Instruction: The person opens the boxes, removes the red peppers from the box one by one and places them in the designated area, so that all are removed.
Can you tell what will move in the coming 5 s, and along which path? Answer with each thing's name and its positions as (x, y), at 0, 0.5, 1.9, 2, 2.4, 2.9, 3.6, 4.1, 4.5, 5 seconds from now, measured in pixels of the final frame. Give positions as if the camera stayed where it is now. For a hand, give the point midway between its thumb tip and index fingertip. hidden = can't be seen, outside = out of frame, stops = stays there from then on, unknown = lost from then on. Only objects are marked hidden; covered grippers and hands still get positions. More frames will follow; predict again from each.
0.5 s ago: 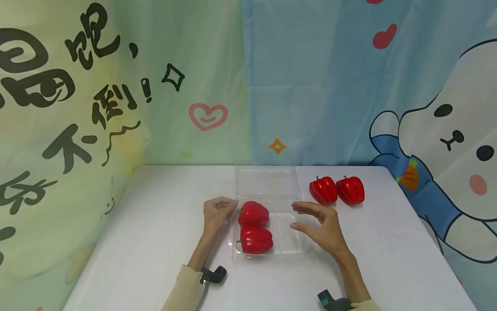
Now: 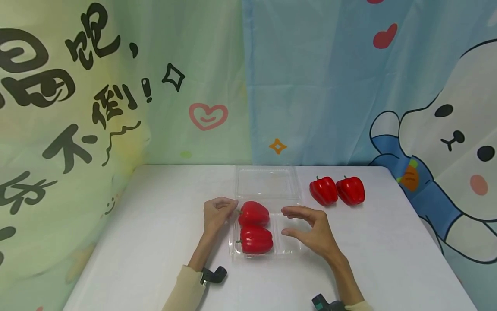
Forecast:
right hand: (291, 217) (283, 224) (267, 236) (267, 237) (267, 237) (267, 237) (269, 236) (270, 236) (271, 234) (272, 233)

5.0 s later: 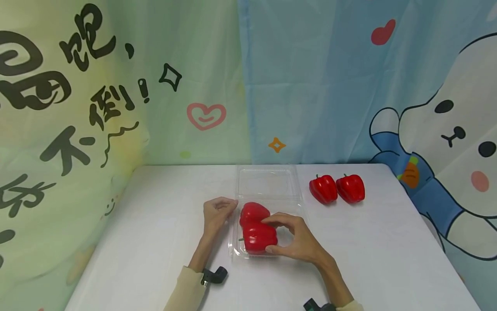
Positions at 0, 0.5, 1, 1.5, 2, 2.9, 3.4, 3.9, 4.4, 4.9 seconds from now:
red bell pepper: (260, 238) (261, 237) (262, 235) (263, 232) (265, 227) (272, 222) (275, 219) (280, 216) (284, 214) (287, 213)
right hand: (272, 232) (273, 231) (275, 229) (277, 226) (280, 223) (286, 219) (289, 217) (294, 215) (298, 213) (301, 212)

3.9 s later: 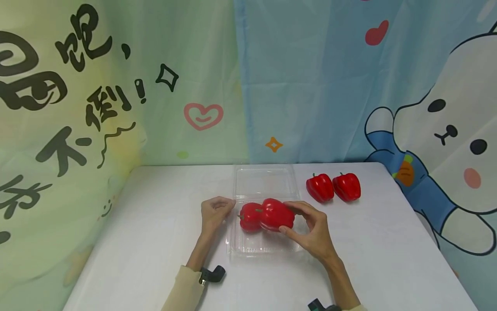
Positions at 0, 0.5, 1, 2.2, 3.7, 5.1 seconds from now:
red bell pepper: (277, 215) (281, 213) (284, 212) (292, 208) (311, 206) (328, 213)
right hand: (291, 213) (295, 211) (298, 211) (307, 208) (325, 207) (341, 211)

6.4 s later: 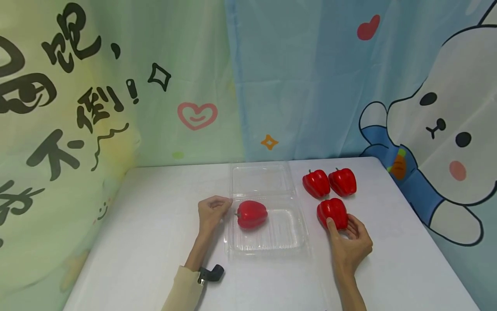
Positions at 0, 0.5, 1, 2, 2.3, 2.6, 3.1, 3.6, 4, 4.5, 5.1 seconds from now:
right hand: (346, 212) (345, 213) (344, 214) (345, 214) (348, 213) (347, 208) (317, 203) (296, 208) (286, 211) (278, 210) (271, 210)

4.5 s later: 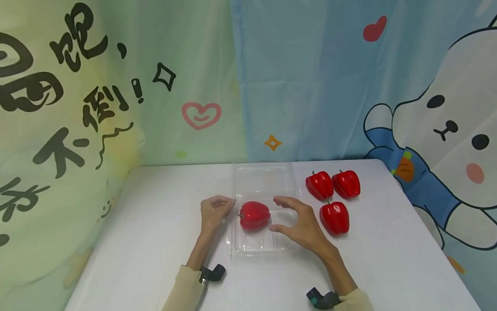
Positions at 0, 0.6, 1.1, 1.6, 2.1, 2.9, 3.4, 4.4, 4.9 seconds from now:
red bell pepper: (255, 216) (255, 216) (255, 216) (255, 216) (255, 217) (257, 216) (258, 212) (263, 209) (265, 209)
right hand: (281, 211) (274, 211) (272, 211) (269, 213) (268, 216) (268, 214) (270, 210) (275, 207) (277, 207)

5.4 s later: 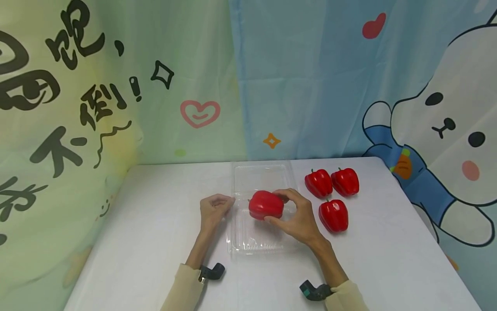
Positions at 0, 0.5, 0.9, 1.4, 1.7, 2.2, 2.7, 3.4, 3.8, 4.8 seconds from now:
red bell pepper: (266, 206) (268, 204) (270, 204) (271, 203) (271, 204) (272, 205) (275, 203) (285, 202) (293, 202) (307, 202)
right hand: (278, 204) (279, 203) (281, 202) (283, 202) (283, 202) (284, 203) (287, 201) (297, 201) (305, 202) (320, 203)

